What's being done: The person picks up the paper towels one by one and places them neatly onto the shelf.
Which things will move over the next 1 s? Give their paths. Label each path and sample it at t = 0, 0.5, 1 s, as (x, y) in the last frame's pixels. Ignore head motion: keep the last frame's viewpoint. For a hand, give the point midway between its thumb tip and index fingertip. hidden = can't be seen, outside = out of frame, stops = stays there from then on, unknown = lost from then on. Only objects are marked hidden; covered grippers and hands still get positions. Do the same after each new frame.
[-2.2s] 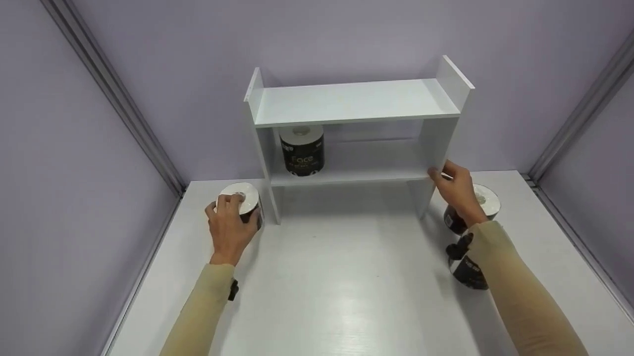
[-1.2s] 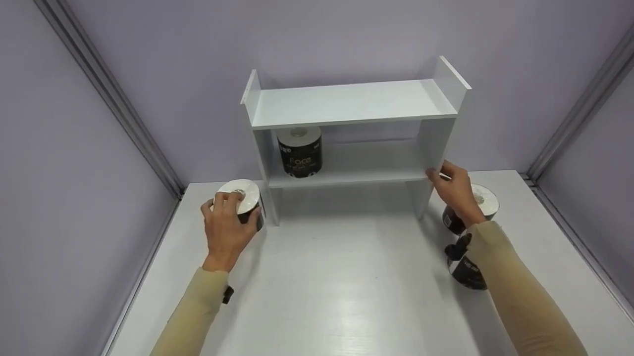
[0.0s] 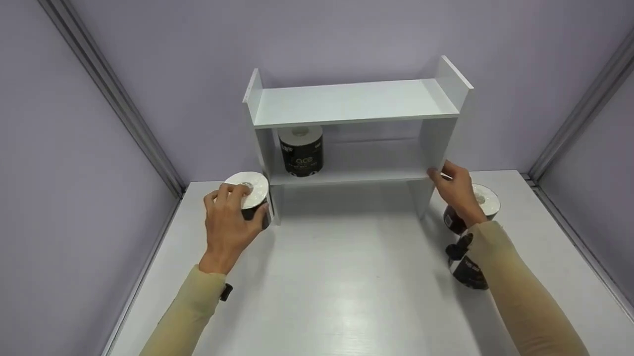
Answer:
paper towel roll in black wrapper: (249, 200) (254, 197) (263, 192)
left hand: (261, 198) (267, 195) (274, 190)

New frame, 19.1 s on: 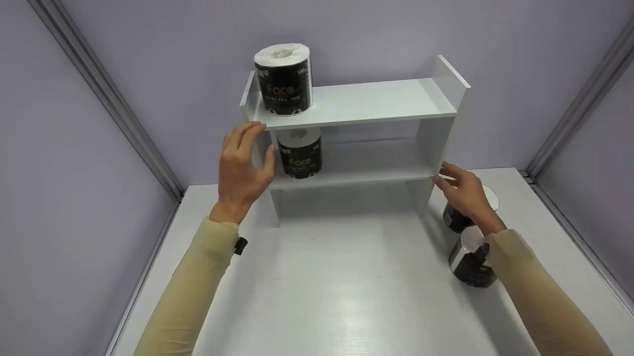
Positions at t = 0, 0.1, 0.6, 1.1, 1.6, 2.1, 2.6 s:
left hand: (271, 135) (271, 137) (265, 147) (263, 154) (264, 161) (266, 166) (269, 172)
right hand: (436, 167) (438, 170) (442, 177) (445, 188) (450, 198) (456, 209) (464, 218)

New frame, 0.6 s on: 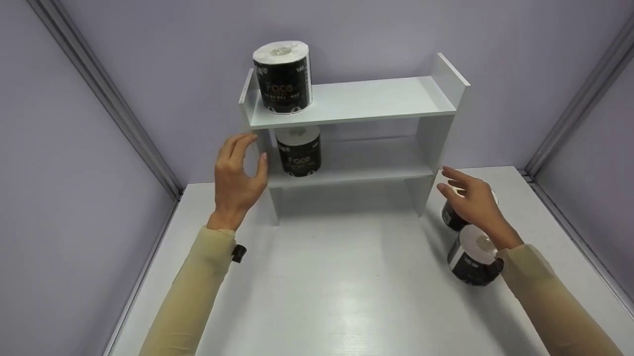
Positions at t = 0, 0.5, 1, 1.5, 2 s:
left hand: (264, 144) (262, 152) (263, 159) (265, 164) (268, 170)
right hand: (441, 175) (444, 186) (449, 196) (455, 207) (463, 216)

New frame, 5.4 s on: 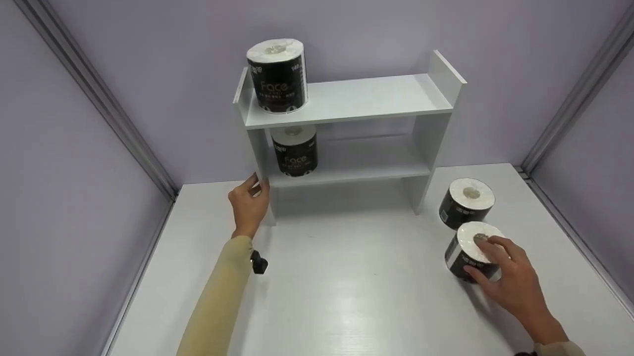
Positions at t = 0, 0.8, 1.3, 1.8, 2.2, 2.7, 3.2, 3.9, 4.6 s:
paper towel roll in black wrapper: (474, 252) (474, 251) (474, 250) (475, 245) (474, 242) (470, 237) (470, 234) (467, 228) (461, 223)
right hand: (470, 253) (471, 253) (472, 253) (474, 250) (473, 246) (469, 241) (469, 239) (467, 233) (461, 230)

